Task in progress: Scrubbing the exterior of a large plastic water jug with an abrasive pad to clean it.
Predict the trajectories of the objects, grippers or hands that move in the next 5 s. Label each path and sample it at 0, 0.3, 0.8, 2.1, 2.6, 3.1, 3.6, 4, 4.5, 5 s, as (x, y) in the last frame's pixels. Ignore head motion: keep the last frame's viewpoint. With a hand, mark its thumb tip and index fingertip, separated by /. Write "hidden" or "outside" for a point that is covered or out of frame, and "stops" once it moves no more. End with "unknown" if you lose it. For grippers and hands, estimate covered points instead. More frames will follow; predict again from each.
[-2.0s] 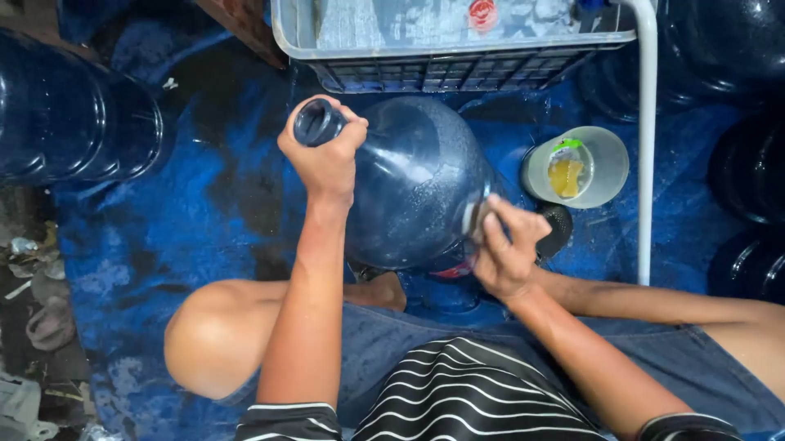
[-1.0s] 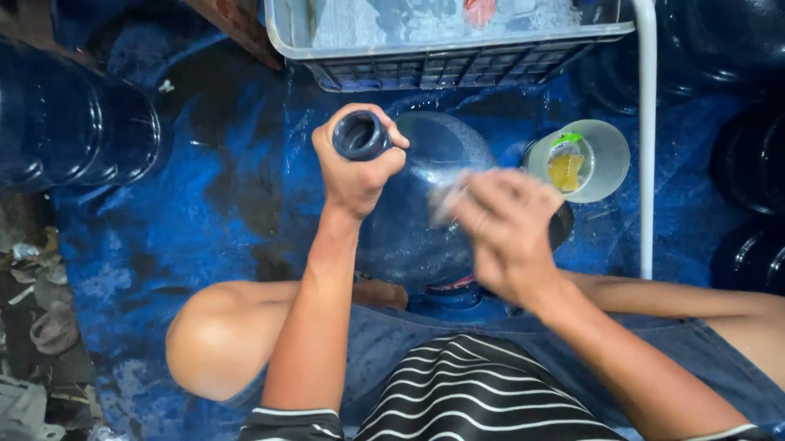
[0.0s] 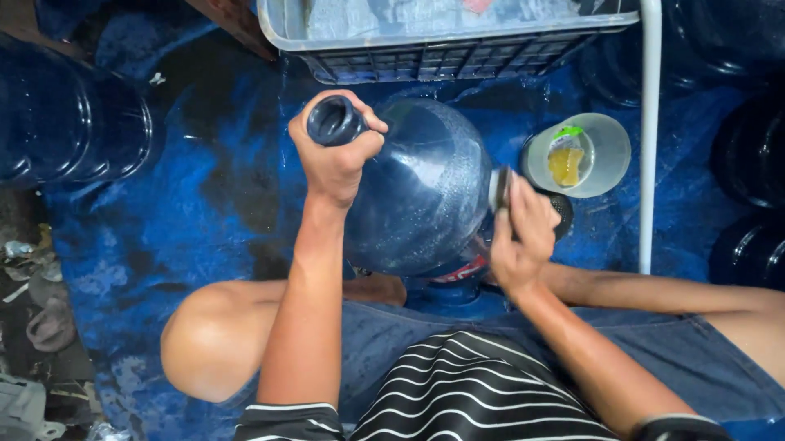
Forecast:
large blue plastic water jug: (411, 186) (409, 185) (437, 188) (445, 193) (443, 193) (447, 188) (427, 205) (432, 202) (439, 202) (453, 206)
small grey-brown abrasive pad: (500, 190) (475, 225) (481, 151) (460, 158) (462, 172) (433, 243) (431, 201) (485, 150) (473, 140) (466, 122)
left hand: (379, 137)/(370, 115) (373, 134)/(364, 111) (437, 126)/(416, 122) (435, 130)/(408, 128) (433, 125)/(406, 131) (436, 134)/(408, 132) (451, 150)/(426, 138) (435, 161)/(417, 137) (435, 137)/(417, 104) (444, 149)/(424, 123)
right hand: (502, 205)/(508, 184) (486, 234)/(482, 221) (483, 175)/(487, 142) (465, 193)/(463, 147) (495, 192)/(460, 168) (460, 256)/(431, 240) (479, 208)/(431, 196) (510, 169)/(477, 146) (488, 178)/(473, 146) (489, 140)/(468, 112)

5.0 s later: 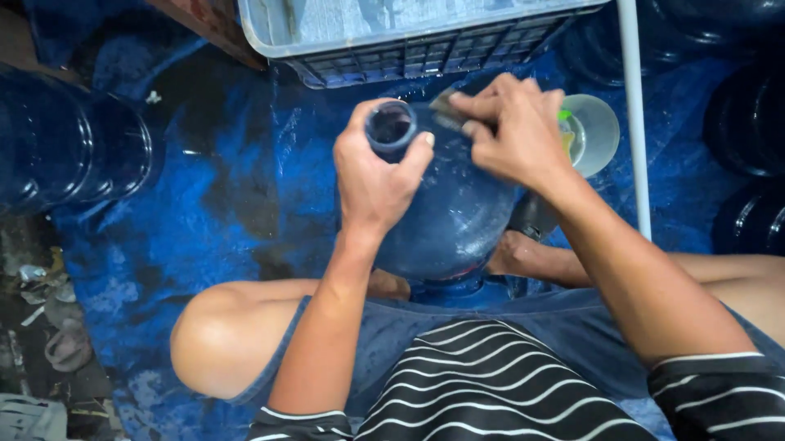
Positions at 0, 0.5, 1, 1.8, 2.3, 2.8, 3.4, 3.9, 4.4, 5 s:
large blue plastic water jug: (439, 190) (417, 183) (388, 177) (391, 179) (424, 173) (403, 165) (394, 164) (401, 165) (392, 164) (395, 162)
small grey-brown abrasive pad: (449, 110) (464, 126) (428, 212) (406, 240) (557, 131) (568, 128) (450, 195) (453, 171) (445, 176) (412, 239)
left hand: (425, 135)/(405, 112) (367, 115)/(329, 96) (331, 110)/(298, 95) (332, 110)/(302, 97) (383, 155)/(351, 121) (352, 119)/(308, 99) (331, 108)/(305, 103) (350, 103)/(327, 96) (327, 106)/(304, 101) (314, 107)/(287, 105)
right hand: (472, 126)/(450, 100) (480, 156)/(470, 122) (463, 231)/(435, 214) (417, 254)/(403, 254) (557, 143)/(560, 130) (569, 139)/(572, 120) (477, 219)/(462, 193) (488, 197)/(462, 165) (468, 196)/(455, 171) (426, 253)/(407, 248)

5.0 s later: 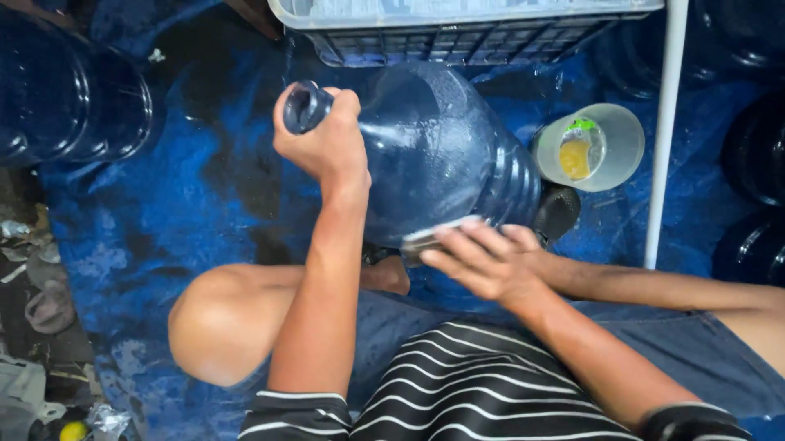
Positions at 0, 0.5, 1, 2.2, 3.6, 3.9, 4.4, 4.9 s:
large blue plastic water jug: (422, 157) (426, 162) (437, 181) (424, 183) (438, 175) (426, 174) (417, 178) (421, 185)
small grey-brown abrasive pad: (432, 240) (440, 202) (472, 151) (420, 118) (492, 122) (493, 197) (489, 158) (442, 201)
left hand: (343, 89)/(314, 83) (381, 107)/(358, 85) (418, 119)/(401, 97) (397, 96)/(384, 90) (410, 91)/(362, 87) (379, 92)/(336, 80) (370, 97)/(336, 78) (386, 97)/(359, 81)
right hand: (444, 255)/(426, 248) (484, 241)/(449, 200) (501, 174)/(481, 151) (427, 156)/(431, 102) (518, 159)/(496, 108) (514, 217)/(507, 195) (510, 183)/(504, 152) (483, 235)/(452, 191)

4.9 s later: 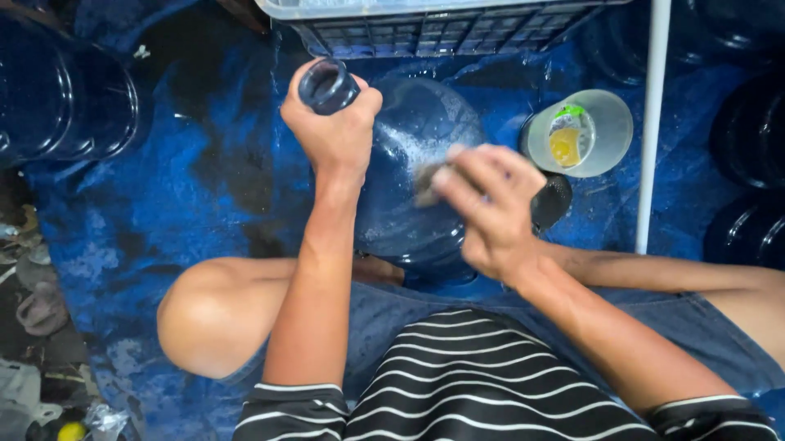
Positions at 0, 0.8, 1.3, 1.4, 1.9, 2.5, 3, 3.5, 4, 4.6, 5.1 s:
large blue plastic water jug: (410, 172) (406, 168) (404, 168) (407, 171) (402, 165) (401, 167) (408, 170) (425, 168) (408, 155) (406, 155) (402, 155)
small grey-brown abrasive pad: (429, 185) (423, 192) (461, 211) (491, 156) (432, 200) (427, 246) (491, 169) (463, 155) (445, 226) (486, 159) (447, 213)
left hand: (371, 83)/(344, 68) (370, 86)/(348, 72) (364, 86)/(340, 72) (365, 85)/(342, 70) (361, 80)/(334, 65) (355, 85)/(332, 72) (375, 103)/(354, 78) (409, 128)/(401, 98) (370, 115)/(354, 81) (366, 108)/(352, 77) (358, 107)/(343, 76)
right hand: (470, 217)/(440, 175) (458, 203)/(433, 185) (492, 228)/(476, 208) (501, 178)/(506, 148) (458, 236)/(446, 197) (446, 246)/(434, 250) (510, 195)/(507, 166) (507, 177)/(463, 144) (464, 251)/(450, 232) (500, 182)/(501, 160) (467, 244)/(456, 220)

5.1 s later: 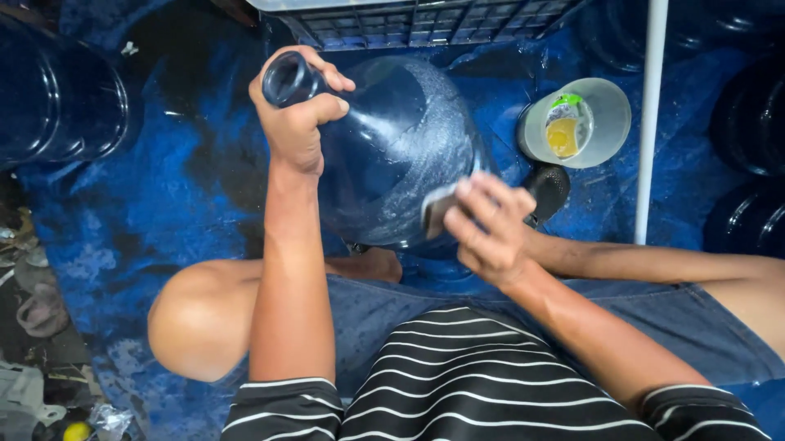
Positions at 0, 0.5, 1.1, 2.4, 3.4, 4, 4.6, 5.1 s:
large blue plastic water jug: (392, 152) (409, 163) (413, 164) (420, 167) (405, 158) (390, 164) (395, 170) (390, 160)
small grey-brown abrasive pad: (440, 209) (412, 178) (435, 157) (433, 112) (478, 135) (461, 184) (434, 156) (387, 218)
left hand: (346, 103)/(330, 71) (390, 117)/(369, 88) (407, 104)/(386, 102) (385, 87)/(338, 44) (356, 74)/(324, 57) (341, 84)/(309, 63) (355, 94)/(330, 74) (345, 94)/(320, 76)
right hand: (461, 240)/(450, 216) (466, 205)/(421, 175) (437, 204)/(440, 149) (469, 135)/(434, 105) (492, 164)/(494, 131) (475, 206)/(476, 184) (466, 172)/(447, 144) (437, 244)/(397, 212)

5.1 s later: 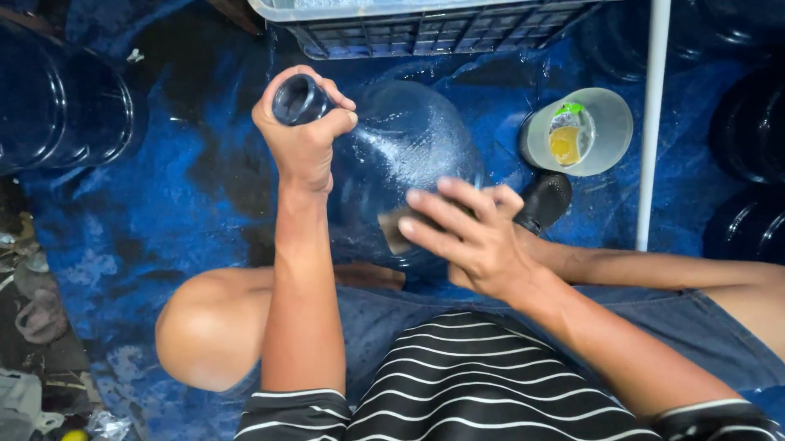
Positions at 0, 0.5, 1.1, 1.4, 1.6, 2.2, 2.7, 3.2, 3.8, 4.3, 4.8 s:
large blue plastic water jug: (400, 172) (398, 174) (399, 175) (404, 180) (400, 173) (404, 175) (404, 184) (406, 188) (416, 187) (420, 174) (407, 177)
small grey-brown abrasive pad: (397, 229) (445, 230) (456, 162) (485, 170) (413, 228) (479, 148) (410, 172) (428, 160) (454, 157) (563, 125) (540, 124)
left hand: (356, 107)/(332, 90) (352, 107)/(331, 90) (358, 107)/(336, 85) (367, 129)/(336, 95) (360, 124)/(331, 90) (354, 122)/(335, 90) (375, 129)/(359, 96) (387, 132)/(373, 105) (402, 134)/(380, 112) (371, 108)/(326, 79) (354, 95)/(312, 83)
right hand: (447, 255)/(407, 223) (478, 247)/(455, 228) (480, 184)/(471, 157) (511, 196)/(490, 166) (459, 251)/(421, 230) (489, 172)/(491, 144) (444, 182)/(415, 166) (481, 179)/(429, 150) (496, 192)/(459, 153) (575, 133)/(576, 131) (538, 138)/(554, 109)

